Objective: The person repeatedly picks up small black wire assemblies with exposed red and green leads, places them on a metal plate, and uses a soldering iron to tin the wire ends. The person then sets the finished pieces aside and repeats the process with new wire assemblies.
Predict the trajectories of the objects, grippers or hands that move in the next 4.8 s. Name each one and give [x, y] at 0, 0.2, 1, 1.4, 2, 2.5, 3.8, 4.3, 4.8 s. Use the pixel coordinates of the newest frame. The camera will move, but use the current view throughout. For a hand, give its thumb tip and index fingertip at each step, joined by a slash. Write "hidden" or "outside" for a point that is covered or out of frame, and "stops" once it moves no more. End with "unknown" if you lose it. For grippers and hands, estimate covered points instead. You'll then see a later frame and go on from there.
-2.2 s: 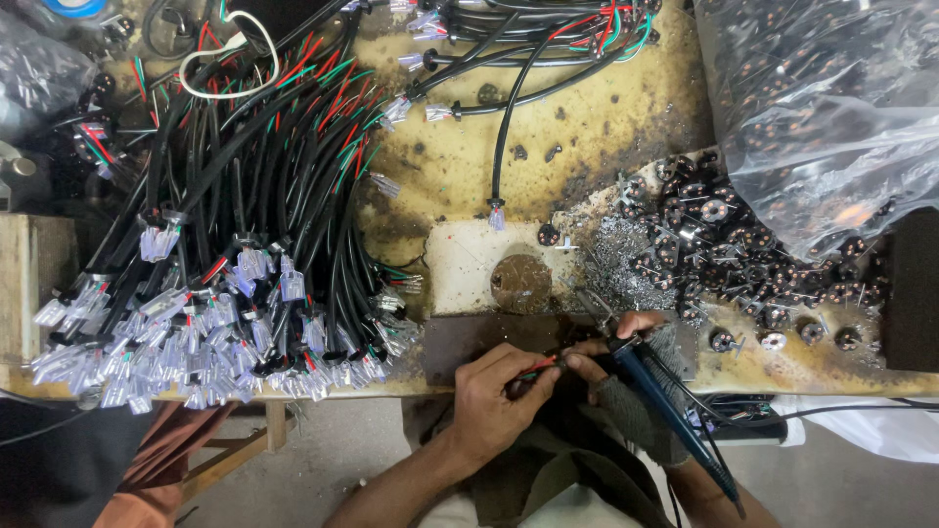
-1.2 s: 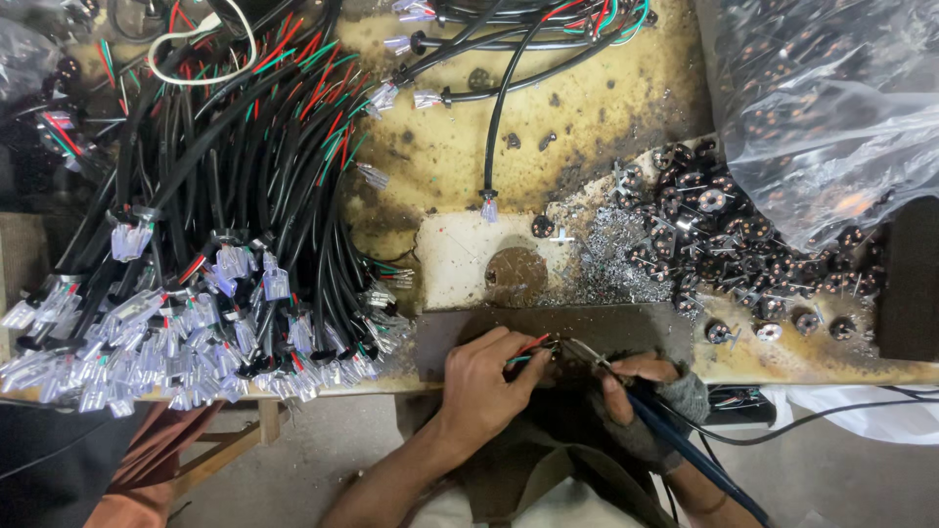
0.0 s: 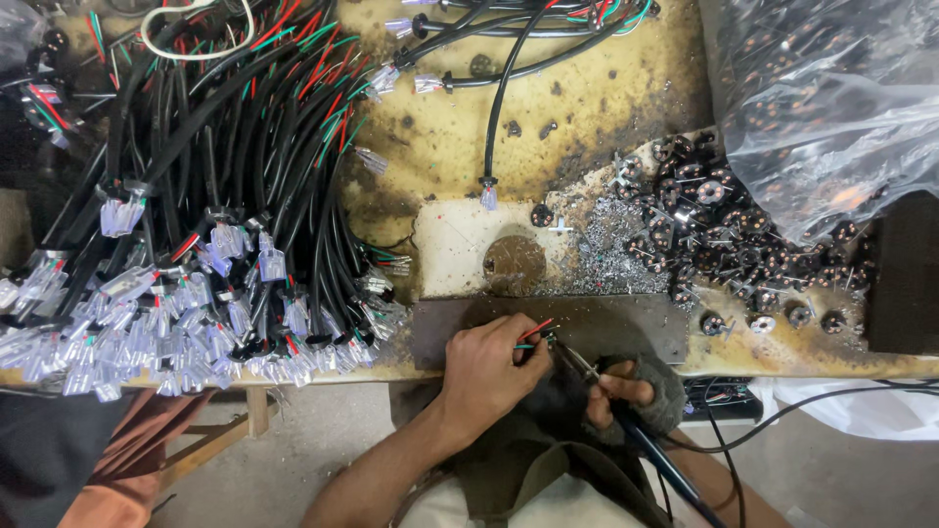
blue soldering iron: [634, 428] [638, 432] [625, 376] [619, 371] [617, 367] [614, 377] [609, 402] [629, 426] [637, 429]
black cable with clear connectors: [506, 352] [505, 351] [505, 352] [507, 356] [503, 365] [469, 320] [499, 359] stops
small round black contact disc: [550, 337] [550, 337] [548, 345] [547, 326] [530, 318] [518, 312] [537, 338] stops
left hand: [542, 343]/[532, 337] [541, 343]/[530, 339] [541, 344]/[527, 332] [535, 345]/[533, 328] [535, 347]/[533, 335] [499, 302]/[490, 307] [528, 345]/[511, 347] stops
right hand: [608, 381]/[604, 389] [598, 380]/[610, 381] [555, 333]/[590, 322] [557, 329]/[591, 321] [554, 331]/[596, 314] [549, 347]/[572, 335] [569, 370]/[591, 347] [592, 374]/[590, 386] [600, 383]/[601, 383]

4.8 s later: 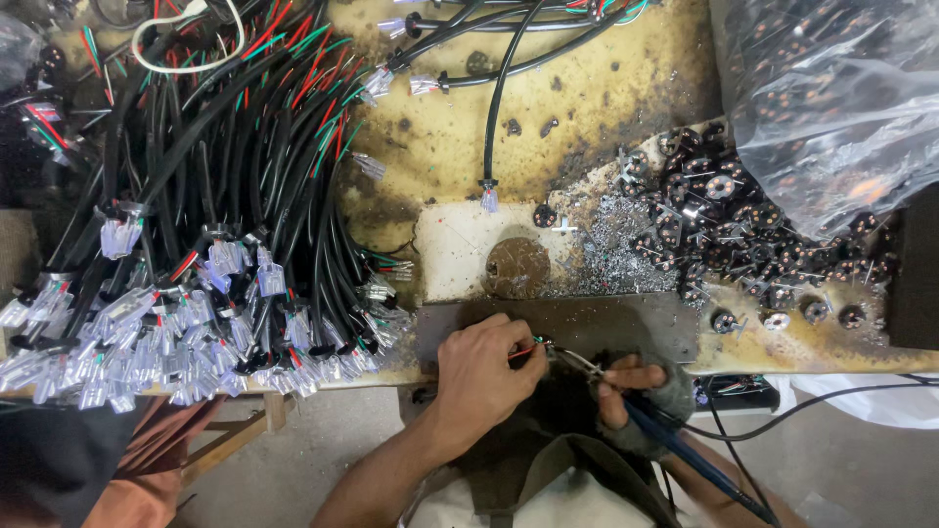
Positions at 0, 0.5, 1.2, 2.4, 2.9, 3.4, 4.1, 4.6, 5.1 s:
blue soldering iron: [648, 425] [631, 428] [641, 430] [639, 346] [589, 377] [633, 375] [629, 370] [623, 356] [632, 359]
black cable with clear connectors: [511, 356] [509, 356] [507, 357] [510, 346] [507, 349] [531, 347] [527, 344] [503, 171] [505, 170]
small round black contact disc: [544, 345] [543, 342] [542, 344] [542, 339] [542, 342] [562, 335] [565, 327] [588, 93] [598, 79]
left hand: [541, 347]/[522, 351] [543, 349]/[522, 351] [540, 349]/[519, 351] [540, 346]/[520, 348] [537, 347]/[517, 349] [558, 343]/[538, 348] [553, 343]/[523, 327] [457, 232]/[426, 140] outside/[322, 527]
right hand: [610, 379]/[612, 379] [602, 382]/[602, 387] [600, 390]/[608, 377] [638, 301]/[626, 298] [596, 336]/[578, 299] [580, 343]/[624, 314] [572, 335]/[598, 317] [570, 324]/[609, 311] [576, 329]/[609, 314]

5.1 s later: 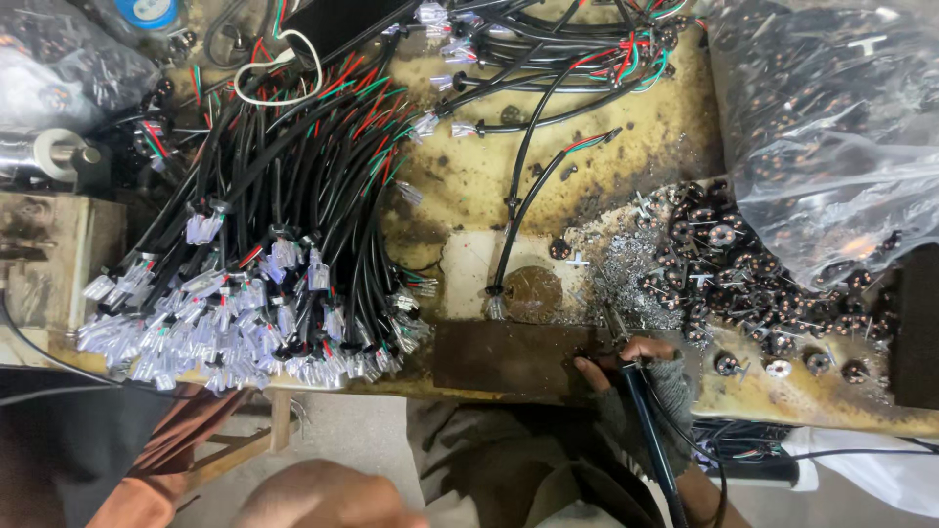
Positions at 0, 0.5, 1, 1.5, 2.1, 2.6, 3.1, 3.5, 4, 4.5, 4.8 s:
blue soldering iron: [640, 403] [651, 403] [662, 399] [690, 408] [666, 413] [661, 411] [644, 408] [620, 411] [664, 452] [646, 457] [659, 454]
black cable with clear connectors: hidden hidden [119, 158] [592, 420] [540, 387] [528, 390] [502, 359] [504, 350] [517, 376] stops
small round black contact disc: hidden hidden [585, 354] [585, 354] [585, 354] [585, 354] [584, 352] [561, 365] stops
left hand: outside/[338, 489] [350, 247]/[311, 232] [152, 238]/[167, 235] [563, 460]/[549, 456] [563, 377]/[566, 376] [548, 387]/[556, 360] [531, 344]/[525, 338] [539, 348]/[533, 342] [557, 372]/[549, 363] stops
right hand: [585, 368]/[618, 356] [588, 356]/[625, 350] [611, 363]/[633, 351] [642, 367]/[689, 352] [604, 368]/[644, 351] [593, 370]/[636, 356] [593, 374]/[617, 360] [576, 390]/[600, 363] [625, 408]/[644, 399] [612, 413]/[620, 415] [617, 401]/[622, 403]

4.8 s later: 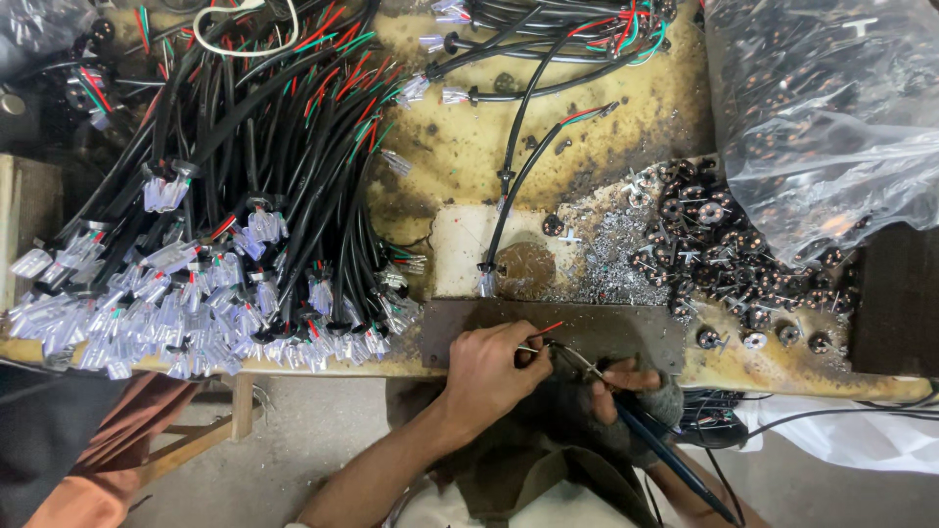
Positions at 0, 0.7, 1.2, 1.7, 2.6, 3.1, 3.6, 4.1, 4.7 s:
blue soldering iron: [634, 425] [622, 442] [617, 377] [619, 389] [621, 381] [596, 388] [598, 385] [630, 420] [605, 442]
black cable with clear connectors: [506, 352] [506, 351] [507, 350] [510, 361] [487, 330] [497, 362] [504, 360] [512, 361] [513, 360]
small round black contact disc: [550, 346] [550, 346] [548, 338] [543, 335] [533, 329] [538, 342] stops
left hand: [543, 352]/[533, 344] [544, 353]/[532, 347] [542, 354]/[528, 344] [544, 349]/[539, 337] [514, 308]/[503, 316] [527, 342]/[524, 341] [530, 360]/[523, 359] [539, 352]/[522, 355] [540, 351]/[522, 354]
right hand: [594, 377]/[600, 378] [584, 396]/[602, 391] [565, 345]/[591, 327] [562, 354]/[582, 348] [554, 350]/[576, 340] [546, 362]/[573, 346] [547, 364]/[576, 341] [581, 381]/[596, 369] [586, 385]/[591, 384]

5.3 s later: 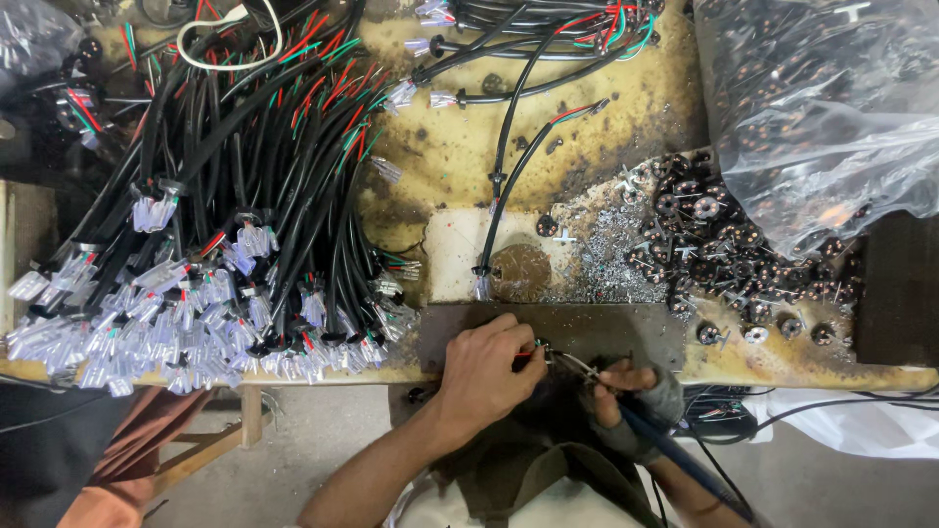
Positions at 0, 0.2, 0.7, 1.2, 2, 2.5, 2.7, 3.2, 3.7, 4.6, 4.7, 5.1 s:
blue soldering iron: [640, 425] [640, 425] [649, 420] [630, 431] [659, 336] [645, 375] [616, 394] [672, 356] [687, 367] [626, 386] [606, 395] [635, 380]
right hand: [601, 387]/[612, 378] [596, 390]/[606, 379] [596, 382]/[607, 375] [596, 388]/[605, 382] [670, 288]/[672, 287] [638, 330]/[624, 304] [632, 353]/[612, 319] [629, 316]/[664, 299] [654, 324]/[673, 306] [631, 328]/[617, 333] [625, 316]/[616, 326] [574, 343]/[611, 325]

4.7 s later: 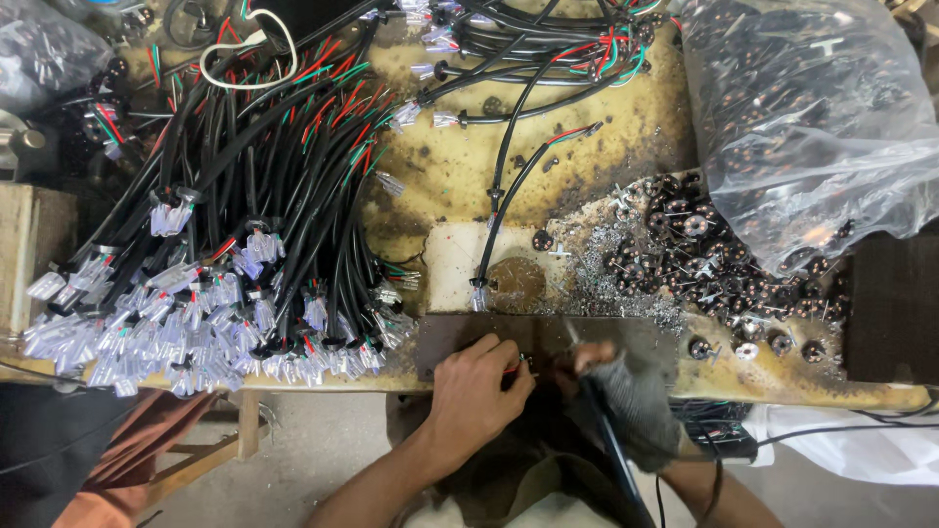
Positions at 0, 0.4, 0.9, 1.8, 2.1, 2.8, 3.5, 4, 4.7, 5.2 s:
blue soldering iron: [602, 411] [630, 396] [623, 395] [618, 387] [616, 388] [622, 386] [621, 388] [651, 402] [620, 411] [624, 406]
black cable with clear connectors: [508, 195] [508, 195] [508, 195] [508, 195] [499, 174] hidden hidden hidden hidden hidden
black cable with clear connectors: [506, 377] [526, 372] [529, 366] [495, 176] [495, 164] hidden hidden hidden hidden hidden
black cable with clear connectors: hidden hidden hidden hidden hidden hidden [154, 282] [533, 397] [504, 384] [510, 381]
small round black contact disc: [527, 361] [557, 358] [552, 354] [555, 122] [580, 118] hidden hidden hidden hidden hidden
left hand: [528, 368]/[509, 371] [550, 363]/[534, 364] [549, 362]/[532, 358] [488, 221]/[444, 223] [502, 181]/[498, 169] [526, 98]/outside [53, 138]/[123, 156] [548, 397]/[534, 407] [529, 354]/[526, 351] [537, 366]/[542, 339]
right hand: [620, 332]/[612, 341] [570, 357]/[606, 340] [563, 354]/[603, 335] [569, 344]/[600, 340] [574, 344]/[604, 334] [573, 343]/[594, 336] [577, 361]/[592, 348] [586, 364]/[624, 350] [559, 383]/[597, 361] [563, 369]/[591, 357]

